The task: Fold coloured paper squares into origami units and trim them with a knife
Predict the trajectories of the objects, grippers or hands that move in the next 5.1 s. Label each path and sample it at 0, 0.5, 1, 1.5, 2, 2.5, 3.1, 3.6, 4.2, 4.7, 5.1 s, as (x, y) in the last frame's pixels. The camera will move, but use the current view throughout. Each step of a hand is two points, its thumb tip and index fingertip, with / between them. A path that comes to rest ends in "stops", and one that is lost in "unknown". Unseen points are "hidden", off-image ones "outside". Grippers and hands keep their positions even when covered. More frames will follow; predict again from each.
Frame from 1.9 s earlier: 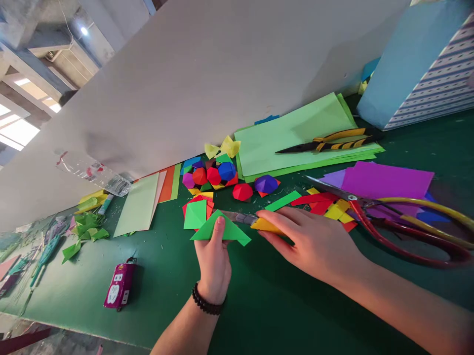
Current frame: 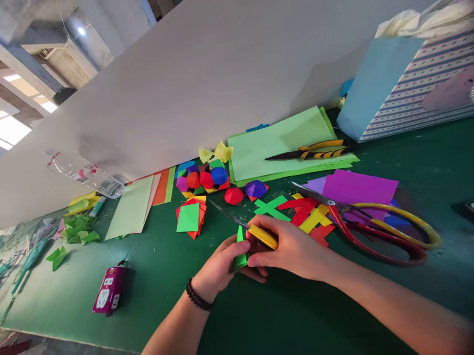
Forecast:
green paper square: (240, 250) (243, 242) (192, 227) (187, 221) (186, 217) stops
yellow utility knife: (256, 232) (272, 210) (269, 211) (250, 221) hidden hidden (277, 241) stops
magenta paper sheet: (360, 191) (360, 191) (360, 191) (360, 191) (360, 191) (361, 175) (264, 210) (263, 310) (272, 309) (278, 309) (278, 312)
left hand: (251, 242)/(262, 245) (235, 232)/(239, 234) (191, 219)/(185, 211) (192, 217)/(184, 213) (319, 185)/(320, 168) (378, 165)/(379, 159) (222, 180)/(205, 196) (219, 271)/(225, 302) (264, 335)/(260, 304) (257, 325)/(270, 302) (261, 330)/(272, 307)
right hand: (247, 258)/(255, 245) (264, 225)/(265, 219) (254, 224)/(260, 222) (255, 234)/(252, 220) (242, 234)/(239, 219) (239, 222)/(238, 209) (311, 206)/(345, 160) (319, 323)/(297, 333) (287, 313)/(283, 292) outside/(281, 320) (308, 352)/(279, 318)

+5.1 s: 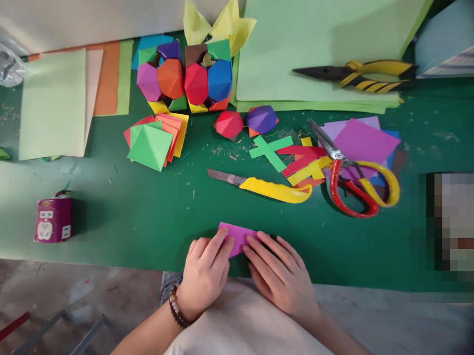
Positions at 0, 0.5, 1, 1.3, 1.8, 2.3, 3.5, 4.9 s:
magenta paper sheet: (236, 239) (237, 240) (236, 240) (236, 239) (237, 239) (246, 240) (245, 247) (247, 246)
left hand: (221, 254)/(234, 239) (226, 261)/(233, 241) (237, 274)/(233, 241) (238, 275)/(230, 240) (237, 274)/(232, 241) (247, 275)/(240, 242) (246, 287)/(256, 262) (248, 286)/(255, 258)
right hand: (253, 263)/(240, 248) (253, 263)/(240, 251) (257, 268)/(243, 256) (258, 269)/(243, 256) (258, 270)/(245, 258) (264, 247)/(263, 228) (262, 244)/(272, 247) (256, 239)/(271, 241)

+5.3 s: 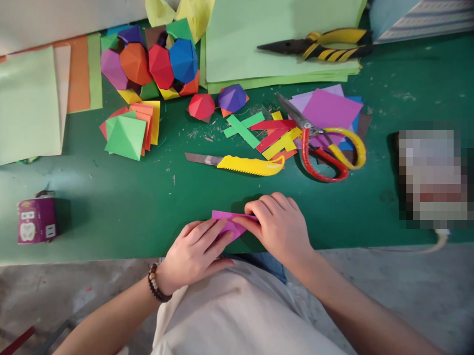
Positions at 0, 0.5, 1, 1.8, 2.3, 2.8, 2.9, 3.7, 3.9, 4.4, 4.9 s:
right hand: (235, 216)/(250, 217) (259, 221)/(257, 215) (255, 242)/(248, 229) (264, 246)/(259, 231) (286, 243)/(288, 231) (274, 233)/(269, 227) (273, 231)/(268, 227) (263, 221)/(262, 227) (260, 223)/(260, 231) (260, 223)/(260, 230) (255, 225)/(256, 231)

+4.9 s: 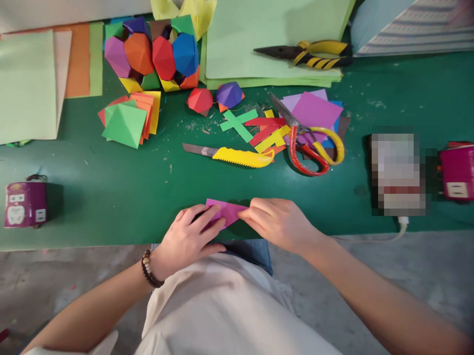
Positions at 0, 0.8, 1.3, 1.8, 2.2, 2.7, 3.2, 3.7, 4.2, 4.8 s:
magenta paper sheet: (225, 212) (225, 214) (226, 216) (227, 206) (228, 200) (228, 201) (228, 201) (228, 202) (228, 203) (233, 239)
left hand: (224, 247)/(225, 222) (221, 250)/(229, 213) (218, 249)/(228, 213) (243, 263)/(226, 211) (242, 247)/(228, 209) (239, 248)/(229, 209) (238, 249)/(229, 209) (237, 248)/(229, 208) (239, 243)/(224, 208) (224, 252)/(228, 247)
right hand: (245, 213)/(246, 219) (235, 224)/(235, 230) (213, 234)/(213, 242) (261, 224)/(260, 217) (240, 216)/(243, 221) (243, 199)/(251, 207) (252, 180)/(257, 185) (243, 193)/(243, 197) (232, 237)/(231, 244) (243, 244)/(228, 236)

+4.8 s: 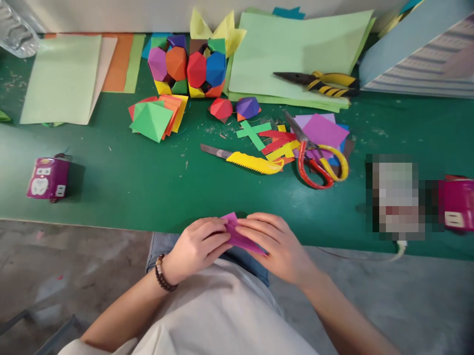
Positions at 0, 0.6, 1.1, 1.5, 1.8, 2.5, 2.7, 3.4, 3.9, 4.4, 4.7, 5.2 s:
yellow utility knife: (242, 160) (242, 160) (242, 160) (242, 160) (242, 160) (242, 160) (242, 160) (242, 160) (242, 160) (266, 178) (265, 257) (258, 257)
magenta paper sheet: (238, 234) (228, 227) (224, 219) (225, 218) (224, 212) (224, 212) (223, 213) (217, 205) (220, 204) (220, 212) (219, 214) (225, 214)
left hand: (229, 244)/(233, 240) (213, 231)/(212, 233) (210, 228)/(210, 217) (210, 228)/(221, 223) (210, 231)/(219, 224) (206, 231)/(218, 226) (200, 229)/(217, 225) (213, 234)/(220, 220) (214, 226)/(218, 214) (219, 237)/(225, 198) (213, 225)/(221, 206) (222, 230)/(236, 218)
right hand: (247, 241)/(235, 229) (235, 227)/(231, 229) (229, 220)/(236, 227) (229, 220)/(236, 224) (230, 217)/(234, 206) (222, 230)/(223, 238) (210, 235)/(212, 246) (228, 213)/(232, 218) (253, 187)/(257, 174) (272, 191)/(275, 169) (278, 269)/(267, 252) (274, 267)/(260, 254)

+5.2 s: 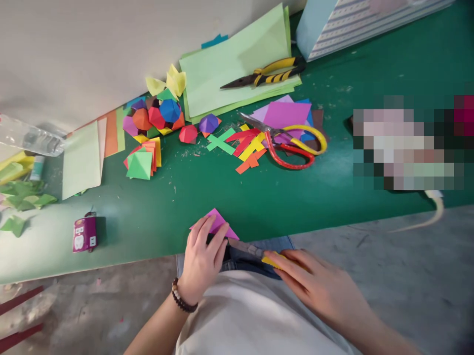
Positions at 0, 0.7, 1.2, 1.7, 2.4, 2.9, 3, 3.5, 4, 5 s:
yellow utility knife: (267, 259) (261, 256) (267, 257) (263, 256) (267, 256) (273, 265) (267, 262) (276, 266) (265, 261) (260, 255)
magenta paper sheet: (219, 225) (215, 222) (215, 222) (215, 222) (230, 227) (234, 232) (237, 236) (239, 238) stops
left hand: (221, 241)/(229, 226) (234, 253)/(233, 229) (235, 254)/(234, 228) (233, 253)/(234, 229) (235, 255)/(238, 230) (232, 253)/(239, 231) (233, 251)/(237, 226) stops
right hand: (284, 266)/(267, 256) (274, 265)/(261, 250) (281, 270)/(266, 255) (278, 265)/(266, 252) (284, 266)/(270, 252) (293, 275)/(274, 258) (289, 275)/(269, 259) (297, 282)/(278, 263) (283, 273)/(265, 255) (275, 266)/(261, 248)

